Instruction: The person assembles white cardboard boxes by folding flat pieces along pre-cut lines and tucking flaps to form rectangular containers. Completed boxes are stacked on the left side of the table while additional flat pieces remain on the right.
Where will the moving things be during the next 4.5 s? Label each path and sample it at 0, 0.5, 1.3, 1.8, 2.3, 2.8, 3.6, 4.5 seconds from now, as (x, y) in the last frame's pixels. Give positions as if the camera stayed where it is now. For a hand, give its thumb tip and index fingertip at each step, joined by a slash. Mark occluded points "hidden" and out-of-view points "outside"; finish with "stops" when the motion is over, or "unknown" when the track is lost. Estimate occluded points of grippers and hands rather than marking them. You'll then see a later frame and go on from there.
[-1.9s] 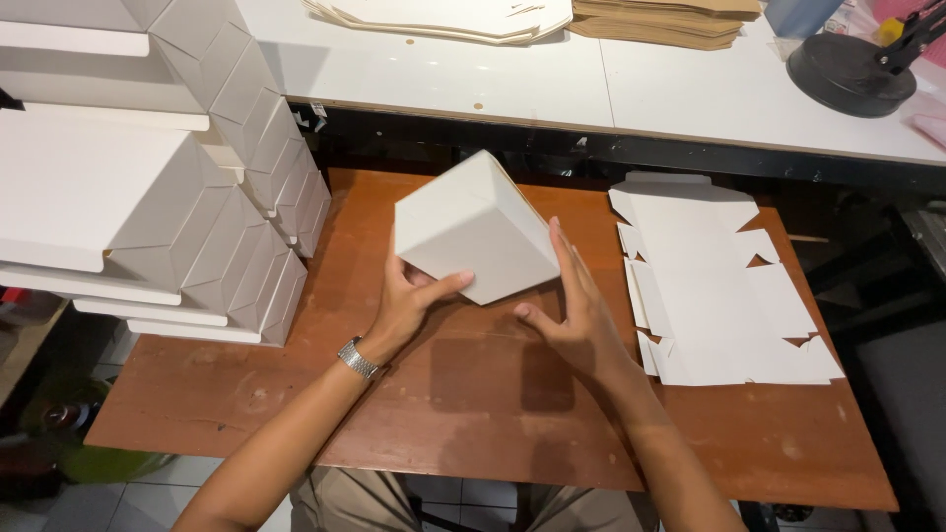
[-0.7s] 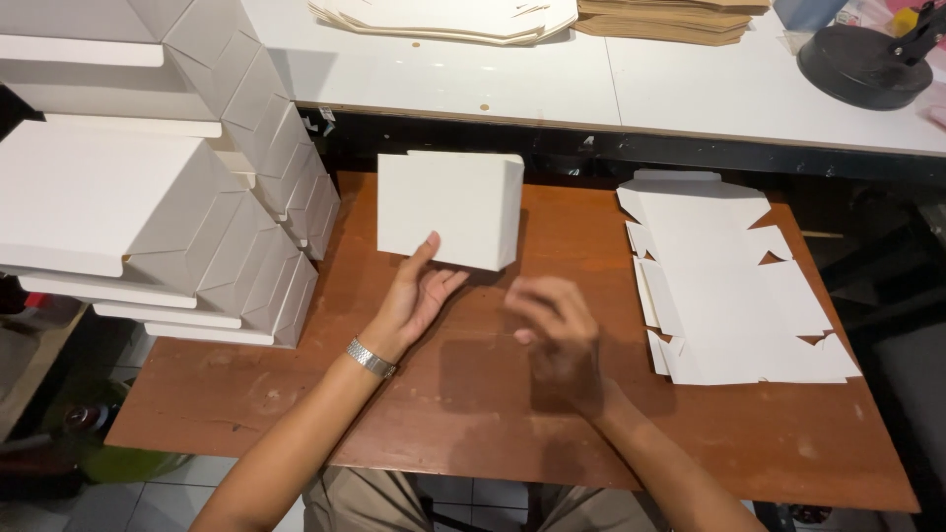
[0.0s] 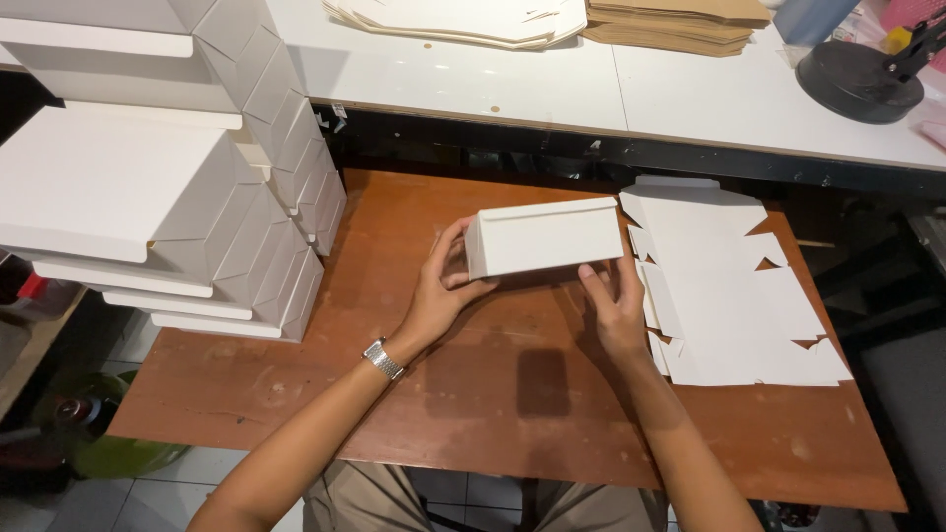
assembled white cardboard box: (544, 238) (524, 262) (508, 224) (110, 138) (18, 136) (41, 130) (49, 127) (173, 158)
left hand: (502, 285)/(472, 216) (491, 272)/(476, 227) (466, 266)/(460, 224) outside outside outside outside (520, 381)/(519, 348)
right hand: (583, 269)/(610, 220) (584, 267)/(592, 247) (599, 279)/(579, 265) (586, 293)/(566, 281) (560, 296)/(547, 284) (554, 299)/(540, 284) (551, 299)/(538, 284) (587, 283)/(599, 306)

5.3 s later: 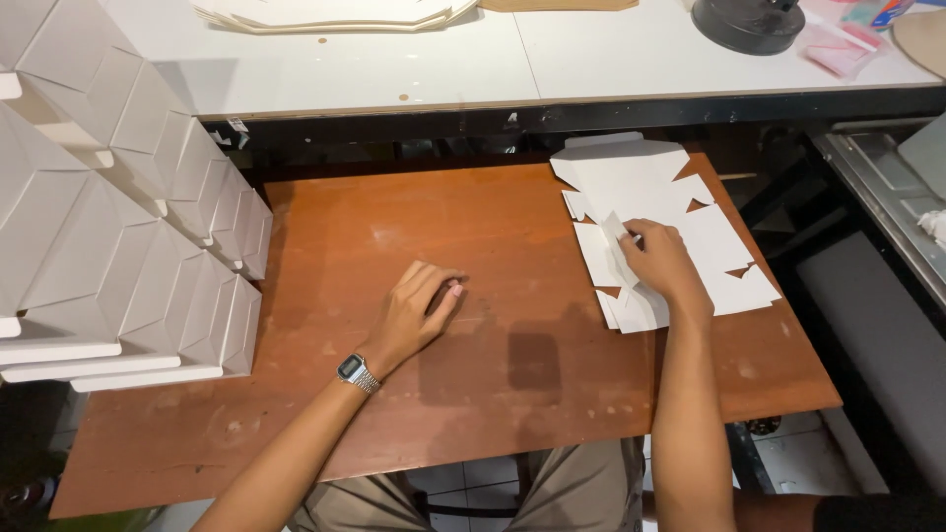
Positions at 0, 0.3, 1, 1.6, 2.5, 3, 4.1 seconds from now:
white die-cut box blank: (658, 233) (630, 224) (492, 302) (493, 319) (507, 351) (453, 378) (438, 338)
white die-cut box blank pile: hidden (556, 195) (556, 195) (556, 195) (556, 195) (543, 214) (691, 243)
left hand: (459, 288)/(464, 278) (454, 283)/(462, 276) (389, 243)/(433, 246) (401, 252)/(431, 260) (425, 266)/(456, 280) (379, 269)/(405, 279) (369, 251)/(396, 260)
right hand: (624, 242)/(620, 235) (644, 214)/(637, 203) (555, 346)/(528, 333) (580, 226)/(577, 231) (591, 300)/(626, 271) (553, 282)/(540, 247) (656, 289)/(683, 268)

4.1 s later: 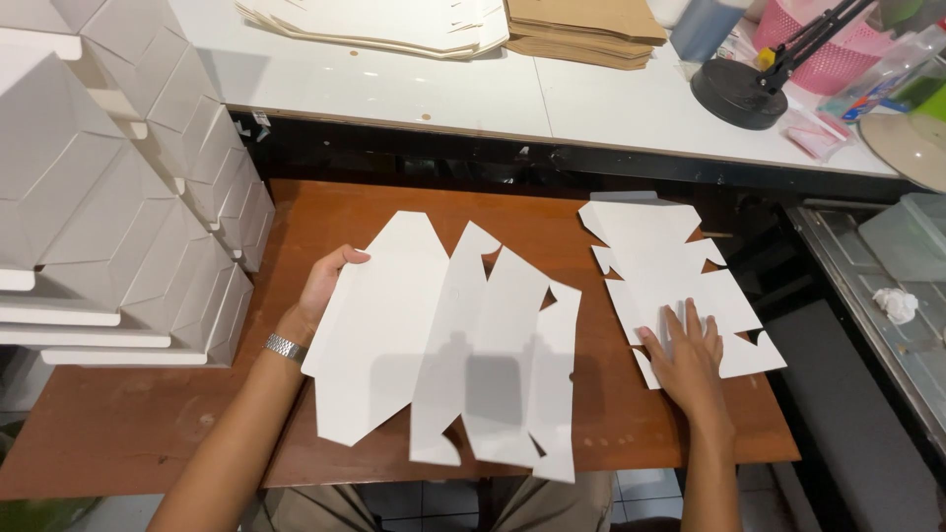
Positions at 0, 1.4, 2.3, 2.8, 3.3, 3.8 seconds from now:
white die-cut box blank: (448, 343) (455, 358) (456, 368) stops
left hand: (375, 256)/(398, 269) (422, 280)/(419, 293) (445, 290)/(450, 285) (527, 310)/(524, 270) (519, 308)/(525, 276) (508, 313)/(517, 275)
right hand: (641, 327)/(666, 311) (543, 279)/(562, 330) (535, 270)/(542, 251) (547, 269)/(548, 243) (530, 280)/(527, 266) (535, 270)/(532, 255)

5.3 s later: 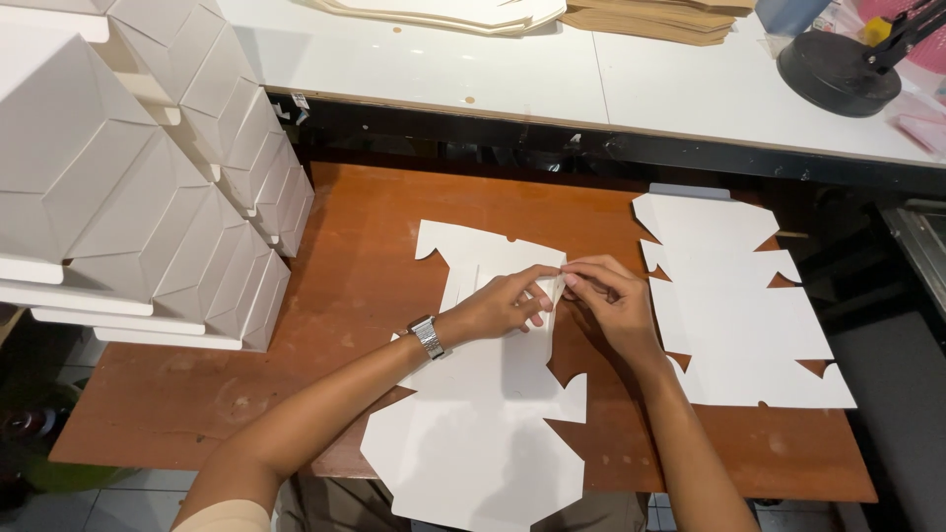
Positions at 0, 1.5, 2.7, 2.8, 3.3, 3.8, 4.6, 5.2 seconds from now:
white die-cut box blank: (485, 372) (471, 383) (531, 406) (533, 407) (473, 342) (504, 300) (514, 294) (515, 298)
left hand: (550, 304)/(560, 276) (546, 292)/(541, 310) (523, 309)/(538, 284) (525, 311)/(507, 288) (392, 255)/(390, 255) (492, 331)/(469, 323) (503, 367)/(514, 358) (498, 369)/(513, 351)
right hand: (567, 278)/(562, 271) (545, 310)/(546, 316) (581, 281)/(572, 262) (600, 274)/(590, 261) (608, 272)/(598, 264) (599, 284)/(595, 311) (524, 378)/(507, 375) (526, 404)/(523, 393)

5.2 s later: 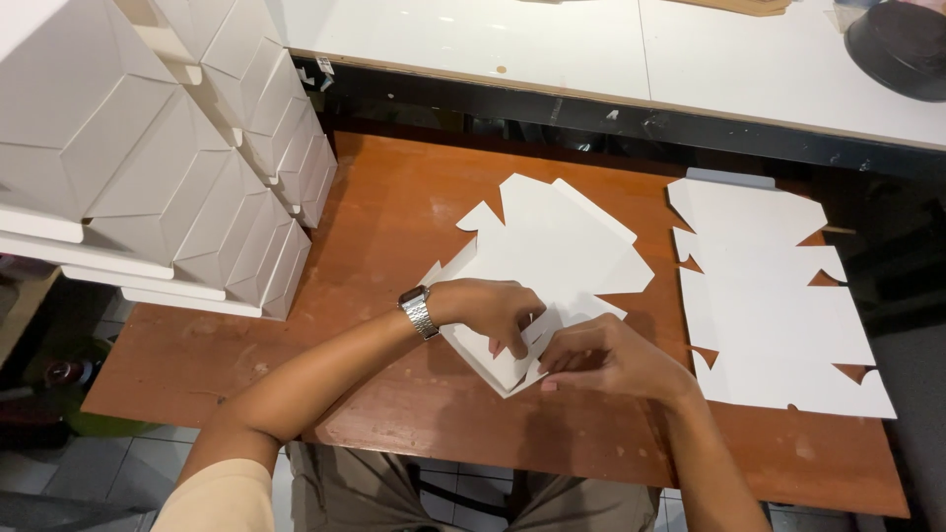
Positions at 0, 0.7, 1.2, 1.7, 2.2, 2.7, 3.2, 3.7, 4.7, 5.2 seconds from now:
white die-cut box blank: (540, 281) (499, 264) (488, 264) (469, 320) stops
left hand: (517, 353)/(533, 335) (542, 334)/(582, 274) (539, 297)/(549, 287) (557, 300)/(563, 302) (549, 293)/(544, 297) (557, 301)/(548, 300) (563, 293)/(565, 288) (559, 292)/(563, 286) (553, 287)/(559, 280) (549, 278)/(555, 267)
right hand: (544, 390)/(542, 378) (597, 324)/(589, 311) (595, 311)/(589, 317) (594, 317)/(593, 307) (612, 302)/(606, 290) (604, 299)/(596, 289) (594, 295)/(591, 300) (575, 292)/(580, 301) (569, 287)/(569, 297) (599, 264)/(592, 286)

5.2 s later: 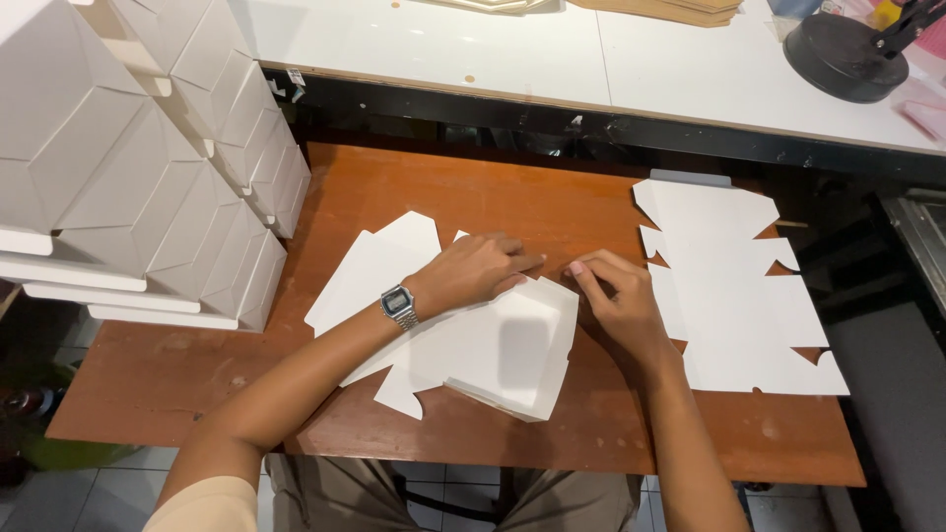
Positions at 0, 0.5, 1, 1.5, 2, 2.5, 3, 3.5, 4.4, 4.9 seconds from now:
white die-cut box blank: (448, 321) (448, 331) (461, 360) (481, 371) (481, 369) (480, 365) (486, 348) (493, 317) (526, 278) (533, 262)
left hand: (523, 279)/(529, 268) (426, 256)/(426, 228) (398, 350)/(361, 355) (555, 344)/(535, 298) (559, 331)/(531, 325) (549, 333)/(529, 326) (518, 285)/(516, 294) (415, 253)/(422, 257) (469, 322)/(471, 314) (477, 327)/(481, 316)
right hand: (570, 262)/(565, 284) (550, 296)/(551, 268) (607, 245)/(607, 249) (566, 350)/(574, 363) (551, 357)/(556, 353) (548, 359)/(544, 357) (562, 331)/(553, 326) (580, 276)/(576, 260) (560, 357)/(544, 347) (521, 322)/(524, 321)

